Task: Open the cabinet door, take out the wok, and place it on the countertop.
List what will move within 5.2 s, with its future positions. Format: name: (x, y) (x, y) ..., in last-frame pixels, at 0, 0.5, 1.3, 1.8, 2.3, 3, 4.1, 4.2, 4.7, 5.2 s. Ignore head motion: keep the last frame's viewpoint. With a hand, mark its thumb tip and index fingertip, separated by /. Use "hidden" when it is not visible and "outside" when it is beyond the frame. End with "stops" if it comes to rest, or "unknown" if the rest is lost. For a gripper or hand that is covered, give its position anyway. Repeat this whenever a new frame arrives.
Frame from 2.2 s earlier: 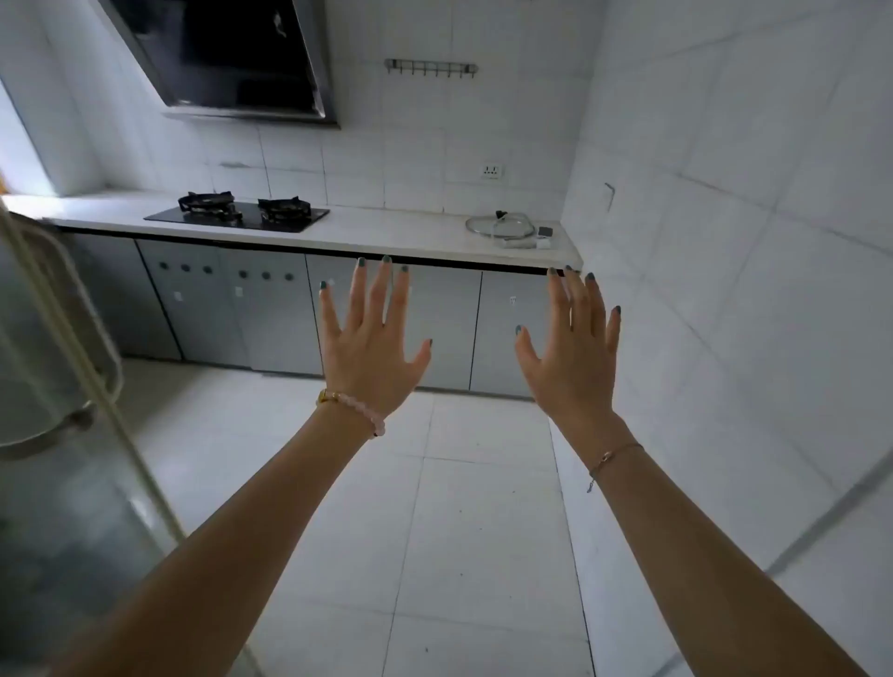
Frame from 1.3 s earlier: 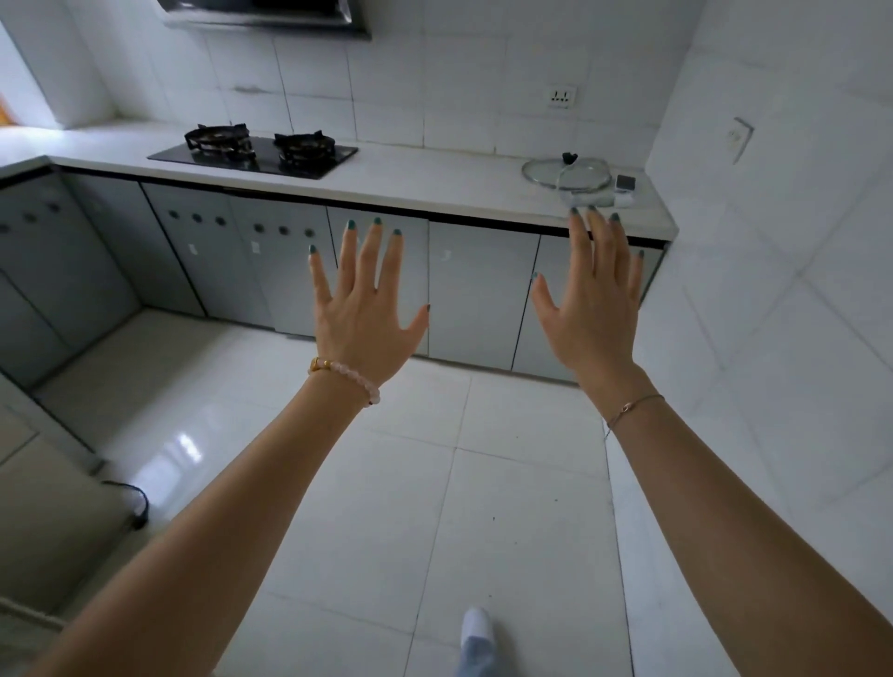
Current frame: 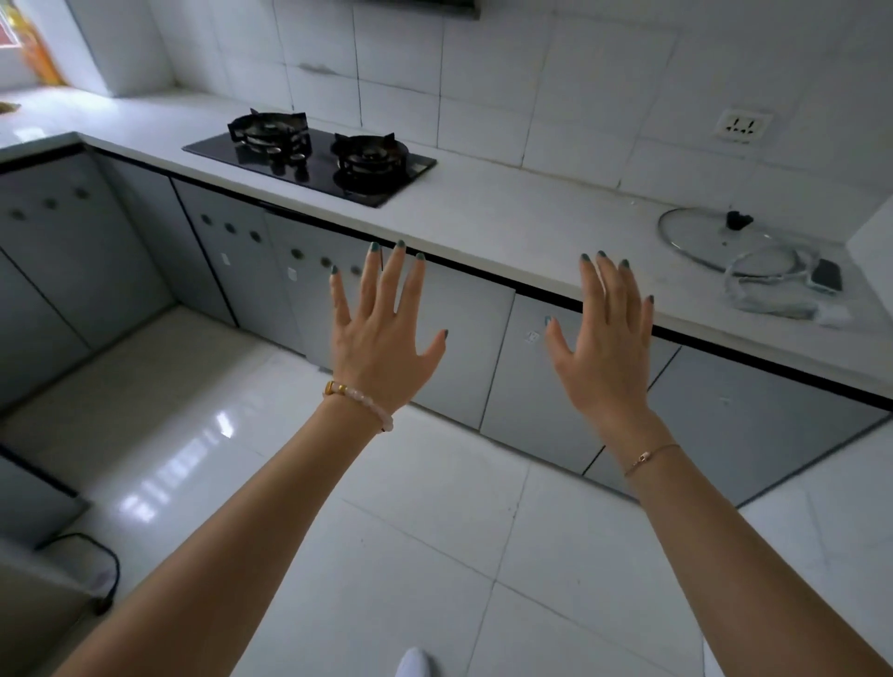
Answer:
grey cabinet door with black frame: (555, 391) (555, 391) (555, 391) (584, 386) (579, 392) (583, 416) (625, 455) (626, 448) (648, 445) (648, 445)
grey cabinet door with black frame: (446, 342) (446, 342) (446, 342) (446, 342) (446, 342) (446, 342) (446, 342) (446, 342) (446, 342) (431, 331)
left hand: (444, 329)/(411, 254) (427, 285)/(404, 230) (487, 247)/(476, 211) (480, 257)/(472, 221) (471, 262)/(467, 226) (489, 302)/(494, 263) (539, 348)/(536, 304) (533, 345)/(531, 302) (510, 303)/(504, 284) (489, 276)/(507, 281)
right hand: (554, 317)/(588, 259) (522, 274)/(545, 231) (537, 275)/(542, 266) (540, 297)/(524, 296) (534, 310)/(522, 313) (560, 389)/(549, 377) (669, 455)/(655, 462) (668, 429)/(671, 430) (574, 340)/(586, 324) (556, 328)/(569, 313)

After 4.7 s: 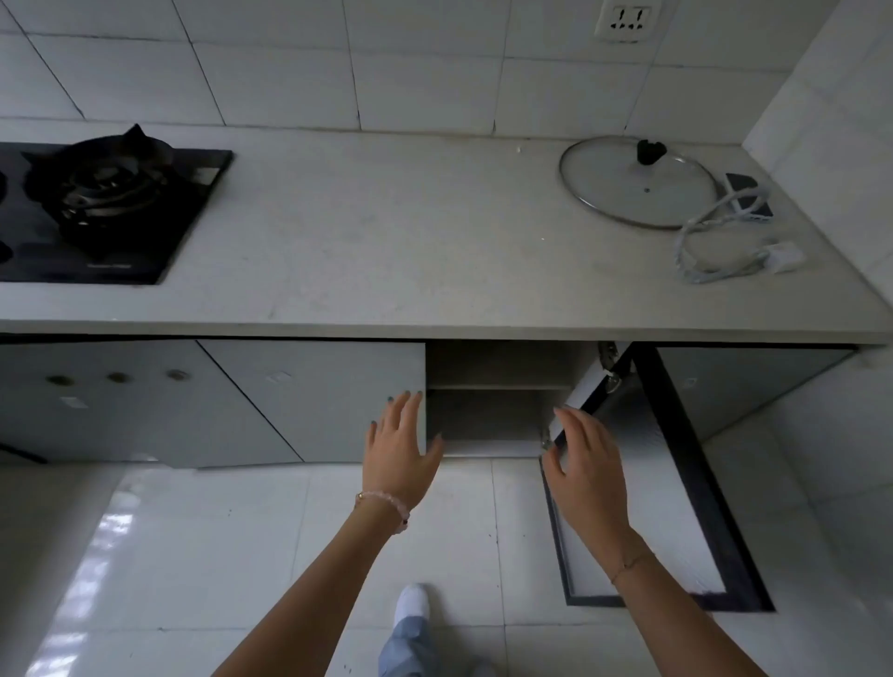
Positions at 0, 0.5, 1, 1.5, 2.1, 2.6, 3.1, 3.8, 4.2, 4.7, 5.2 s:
grey cabinet door with black frame: (328, 398) (325, 391) (324, 399) (306, 421) (224, 489) (209, 482) (201, 475) stops
left hand: (440, 427)/(417, 388) (385, 348)/(411, 342) (395, 353)/(412, 351) (358, 458)/(364, 460) (112, 632)/(123, 594) (53, 622)/(70, 616) (144, 549)/(156, 529) (241, 485)/(265, 483) (300, 441)/(316, 437) (348, 435)/(364, 431) (354, 430)/(369, 428)
right hand: (551, 449)/(557, 416) (511, 417)/(520, 385) (512, 383)/(526, 348) (503, 415)/(518, 370) (442, 508)/(451, 452) (350, 531)/(363, 478) (354, 539)/(374, 488) (385, 497)/(395, 463) (417, 451)/(419, 429) (418, 426)/(409, 424) (411, 375)/(401, 377)

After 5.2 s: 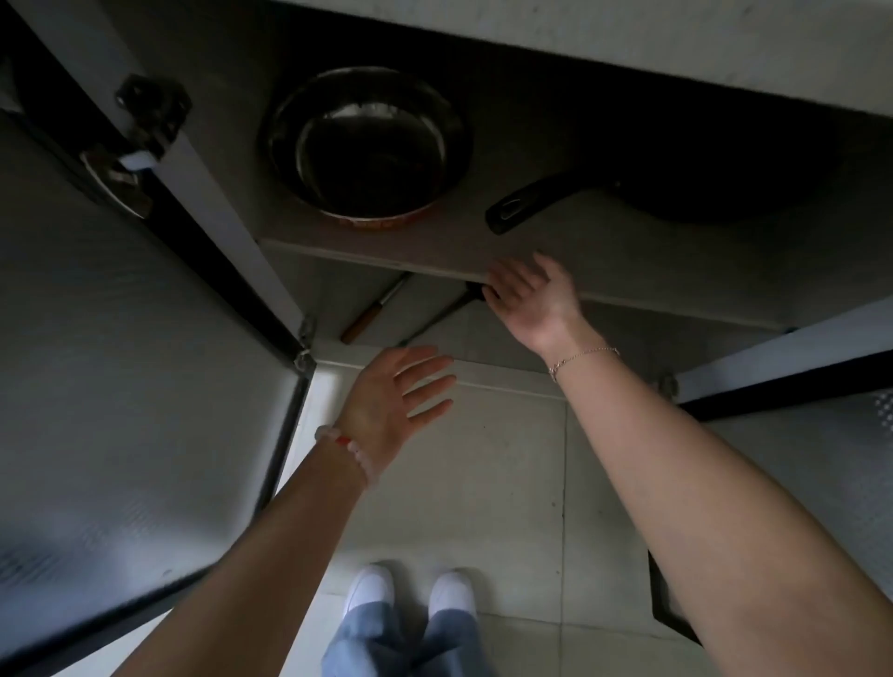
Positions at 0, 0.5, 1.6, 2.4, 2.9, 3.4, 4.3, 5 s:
black wok with long handle: (705, 156) (697, 149) (681, 194) (650, 225) (636, 248) (633, 365) hidden hidden
left hand: (409, 350)/(439, 351) (385, 353)/(420, 356) (585, 343)/(601, 375) (568, 477)/(558, 467) (547, 524)/(538, 520) outside unknown
right hand: (528, 254)/(499, 258) (509, 225)/(498, 222) (597, 430)/(585, 418) (605, 360)/(558, 363) (527, 393)/(555, 411) (521, 524)/(554, 548) unknown

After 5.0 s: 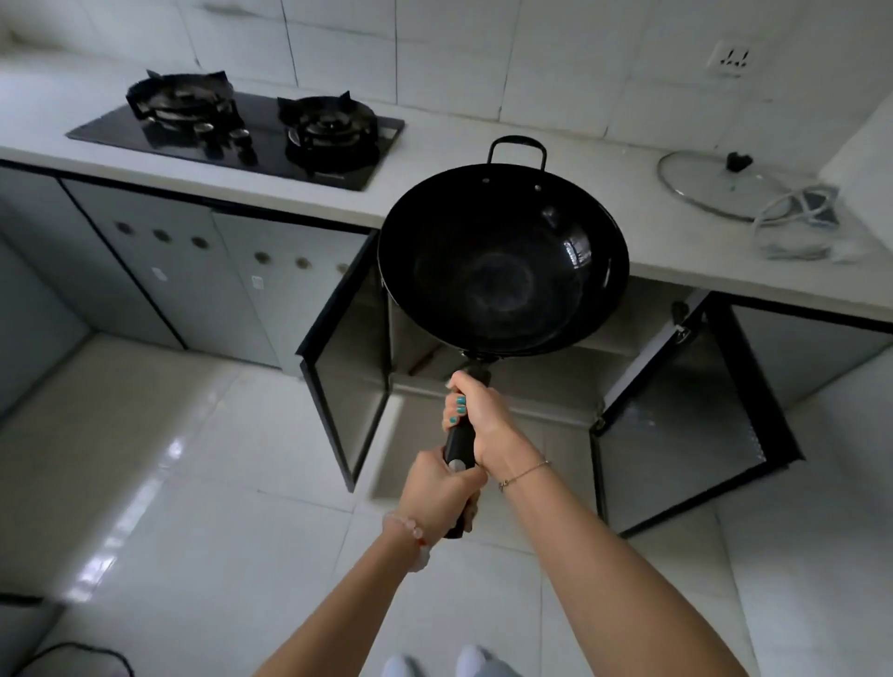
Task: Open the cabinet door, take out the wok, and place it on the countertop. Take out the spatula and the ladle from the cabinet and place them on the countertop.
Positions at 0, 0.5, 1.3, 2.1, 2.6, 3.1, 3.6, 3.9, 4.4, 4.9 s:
black wok with long handle: (502, 261) (617, 187) (661, 186) (665, 179) (667, 180) stops
left hand: (477, 485)/(469, 481) (588, 363)/(583, 359) (650, 281)/(647, 277) (628, 257)/(624, 254) (620, 253)/(615, 246) (577, 264)/(579, 260) (527, 292)/(536, 289) (473, 318)/(482, 317) (433, 338)/(442, 340) (429, 341)/(437, 341)
right hand: (444, 388)/(464, 397) (559, 288)/(579, 289) (622, 238)/(634, 236) (615, 217)/(625, 216) (617, 212)/(610, 222) (633, 244)/(621, 249) (598, 281)/(594, 282) (552, 319)/(549, 317) (512, 350)/(507, 345) (492, 355)/(487, 351)

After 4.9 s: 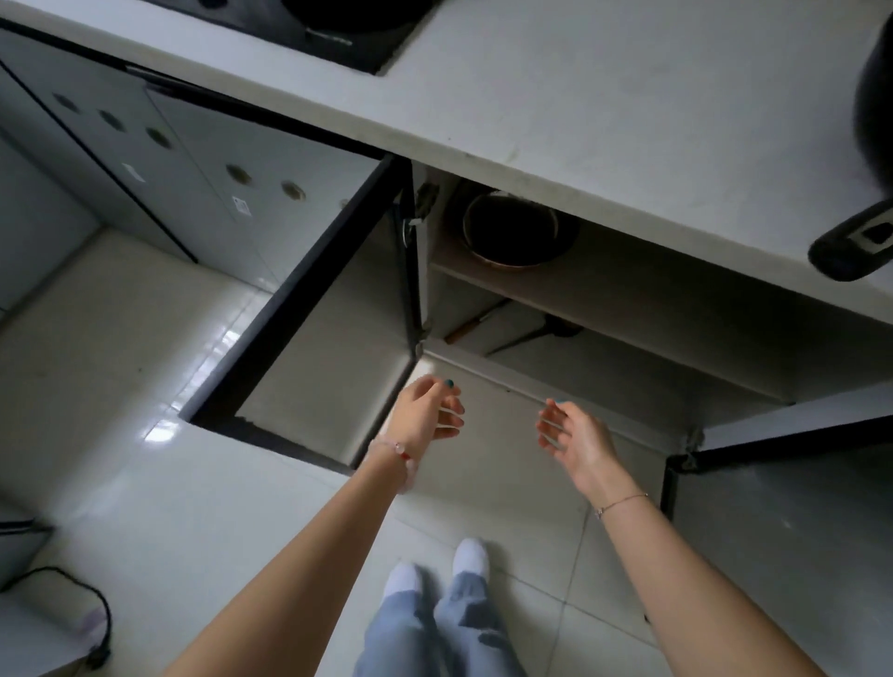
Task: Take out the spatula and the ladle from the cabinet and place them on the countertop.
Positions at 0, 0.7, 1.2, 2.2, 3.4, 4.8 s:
spatula with wooden handle: (484, 315) (484, 315) (484, 315) (484, 315) (500, 315) (514, 543)
all-metal spatula: (539, 334) (539, 334) (539, 334) (518, 360) (522, 367) (590, 559)
left hand: (447, 387)/(460, 394) (462, 375)/(465, 379) (472, 362)/(475, 355) (498, 385)/(495, 388) (465, 334)/(467, 322) (456, 607)/(435, 626)
right hand: (555, 408)/(547, 405) (512, 381)/(504, 380) (510, 356)/(503, 350) (519, 366)/(507, 362) (514, 383)/(507, 381) (583, 625)/(565, 632)

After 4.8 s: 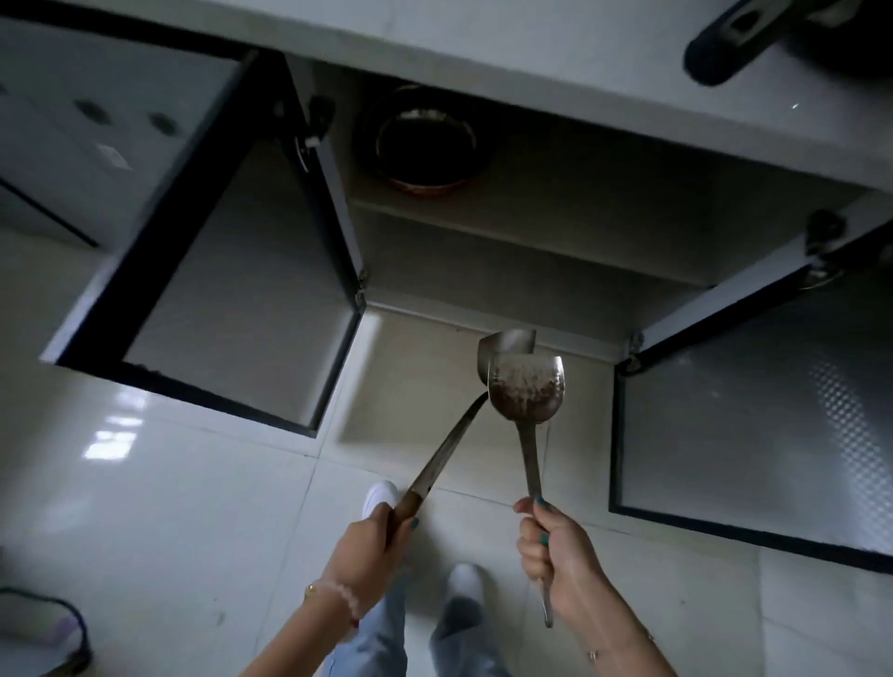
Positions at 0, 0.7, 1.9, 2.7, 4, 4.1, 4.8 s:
spatula with wooden handle: (453, 437) (325, 435) hidden outside outside outside outside
all-metal spatula: (527, 436) (558, 456) outside outside outside outside outside
left hand: (411, 514)/(393, 535) (283, 619)/outside outside outside outside outside outside
right hand: (535, 504)/(517, 512) (558, 531)/(560, 573) outside outside outside outside outside

